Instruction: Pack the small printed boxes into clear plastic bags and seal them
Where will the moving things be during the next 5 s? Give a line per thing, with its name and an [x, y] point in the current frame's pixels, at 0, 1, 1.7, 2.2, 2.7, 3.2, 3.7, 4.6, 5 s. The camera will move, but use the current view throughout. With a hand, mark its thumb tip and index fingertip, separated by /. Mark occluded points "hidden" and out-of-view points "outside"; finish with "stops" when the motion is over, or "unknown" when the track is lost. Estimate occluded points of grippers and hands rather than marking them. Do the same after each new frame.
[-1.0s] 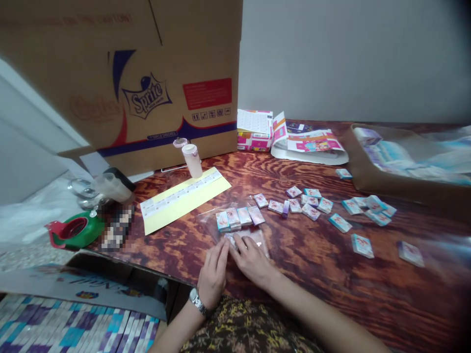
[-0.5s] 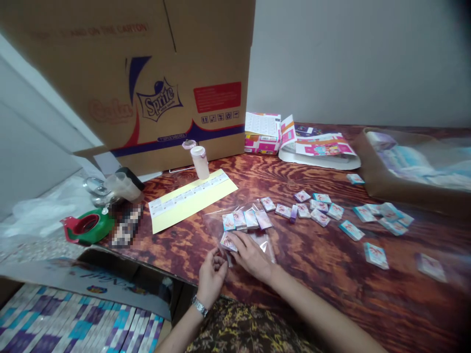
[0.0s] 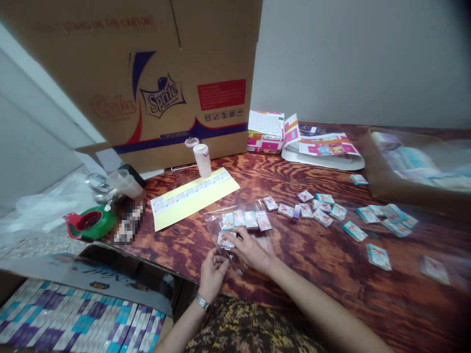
stack of small purple boxes: [226, 240] [223, 240] [230, 229] [230, 227] [233, 225] [226, 229] [224, 230] [220, 229] [218, 227]
left hand: [229, 259]/[223, 249] [225, 262]/[217, 250] [237, 250]/[236, 237] [235, 244]/[232, 235] [234, 241]/[231, 230] [228, 239]/[216, 226] [222, 243]/[216, 227] [219, 245]/[215, 230] [217, 246]/[215, 234]
right hand: [235, 247]/[224, 233] [238, 242]/[227, 232] [233, 233]/[227, 227] [233, 233]/[227, 226] [236, 232]/[228, 226] [233, 239]/[226, 228] [229, 246]/[222, 228] [230, 238]/[219, 228] [230, 235]/[219, 226]

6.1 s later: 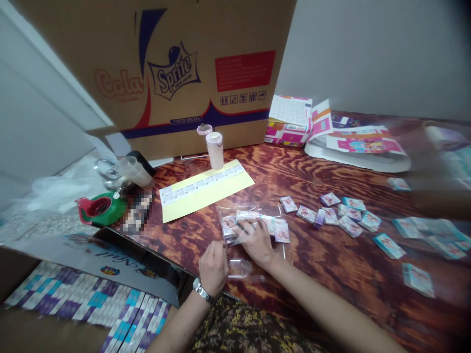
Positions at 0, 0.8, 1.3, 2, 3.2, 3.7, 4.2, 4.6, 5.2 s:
clear plastic bag with small boxes: [255, 239] [254, 238] [254, 237] [252, 237] [258, 227] [259, 227] [253, 230] stops
stack of small purple boxes: [229, 227] [226, 226] [226, 221] [235, 214] stops
left hand: [222, 248]/[227, 247] [225, 252]/[230, 249] [227, 255]/[232, 252] [235, 266]/[239, 255] [283, 236]/[287, 226] [283, 238]/[289, 229] [280, 252]/[286, 239] [280, 252]/[284, 239] [278, 242]/[286, 228]
right hand: [239, 234]/[229, 224] [235, 233]/[228, 222] [237, 228]/[230, 216] [262, 264]/[253, 251] [295, 264]/[287, 262] [296, 268]/[290, 270] [289, 219]/[288, 212] [282, 218]/[284, 205] [290, 252]/[283, 250]

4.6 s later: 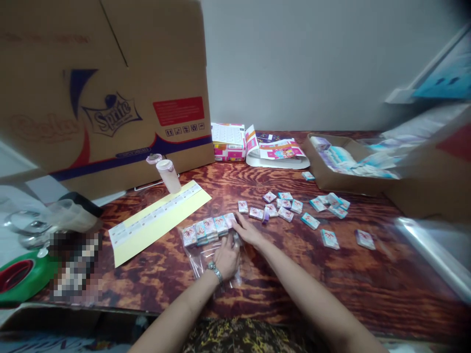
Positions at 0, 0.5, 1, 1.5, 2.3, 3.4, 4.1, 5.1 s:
clear plastic bag with small boxes: [212, 245] [214, 244] [216, 242] [217, 243] [213, 243] [214, 239] [215, 234] [213, 239]
stack of small purple boxes: [188, 236] [188, 236] [188, 236] [188, 236] [188, 236] [189, 230] stops
left hand: [238, 253]/[240, 241] [237, 245]/[241, 230] [230, 242]/[232, 229] [225, 246]/[224, 234] [183, 246]/[172, 233] [195, 238]/[193, 218] [195, 233]/[192, 219] [189, 262]/[181, 249]
right hand: [234, 222]/[236, 211] [245, 250]/[241, 250] [245, 249]/[246, 254] [246, 249]/[249, 255] [208, 239]/[196, 231] [198, 234]/[196, 223] [201, 233]/[195, 223] [202, 232]/[192, 228]

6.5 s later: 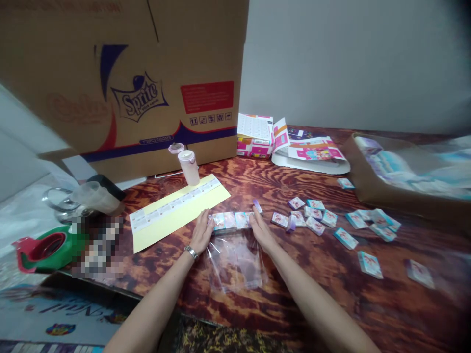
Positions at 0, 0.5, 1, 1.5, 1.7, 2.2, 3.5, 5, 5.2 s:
clear plastic bag with small boxes: [233, 241] [239, 243] [239, 243] [238, 245] [237, 247] [242, 249] [244, 245] [239, 250] [240, 250]
stack of small purple boxes: [209, 223] [213, 225] [217, 229] [223, 234] stops
stack of small teal boxes: hidden hidden hidden hidden hidden hidden hidden [340, 212] [330, 214]
left hand: [213, 220]/[209, 209] [225, 226]/[220, 208] [236, 229]/[233, 214] [265, 292]/[263, 297] [250, 288]/[261, 271] [254, 259]/[262, 241] [261, 237]/[267, 225] [266, 256]/[271, 239] [266, 256]/[271, 239]
right hand: [250, 216]/[252, 205] [255, 228]/[253, 207] [244, 232]/[239, 211] [265, 275]/[265, 253] [273, 261]/[266, 252] [276, 260]/[269, 248] [279, 256]/[271, 245] [339, 216]/[347, 206] [328, 215]/[336, 204]

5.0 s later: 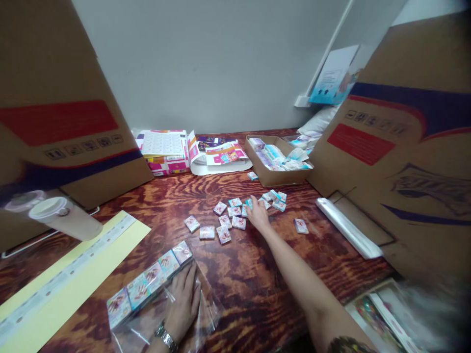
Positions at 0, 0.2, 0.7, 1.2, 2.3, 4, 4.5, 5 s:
clear plastic bag with small boxes: [160, 302] [161, 301] [159, 304] [158, 305] [154, 317] [169, 302] [169, 304] [167, 308]
stack of small teal boxes: [250, 205] [246, 209] [260, 231] [260, 234] [184, 334] hidden hidden [198, 271]
left hand: [198, 285]/[197, 264] [197, 286]/[197, 264] [198, 285]/[197, 264] [198, 285]/[196, 263] [157, 326]/[164, 288] unknown
right hand: [249, 208]/[253, 198] [244, 211]/[247, 198] [259, 240]/[257, 219] [263, 238]/[257, 227] outside/[174, 334] outside outside [219, 237]/[222, 219]

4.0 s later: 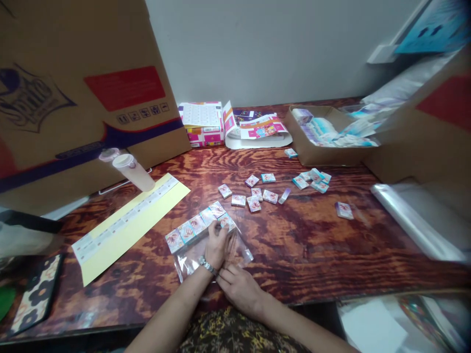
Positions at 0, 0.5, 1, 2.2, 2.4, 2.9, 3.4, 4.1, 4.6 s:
stack of small purple boxes: [254, 204] [254, 204] [253, 201] [245, 211] [249, 210] [249, 211] [248, 210] [219, 241] [220, 238]
right hand: [220, 285]/[219, 282] [220, 292]/[216, 286] [251, 204]/[255, 189] [247, 215]/[243, 200] [248, 216]/[247, 199] [251, 218]/[249, 206] [249, 220]/[249, 205] [220, 255]/[215, 239] [228, 277]/[223, 271]

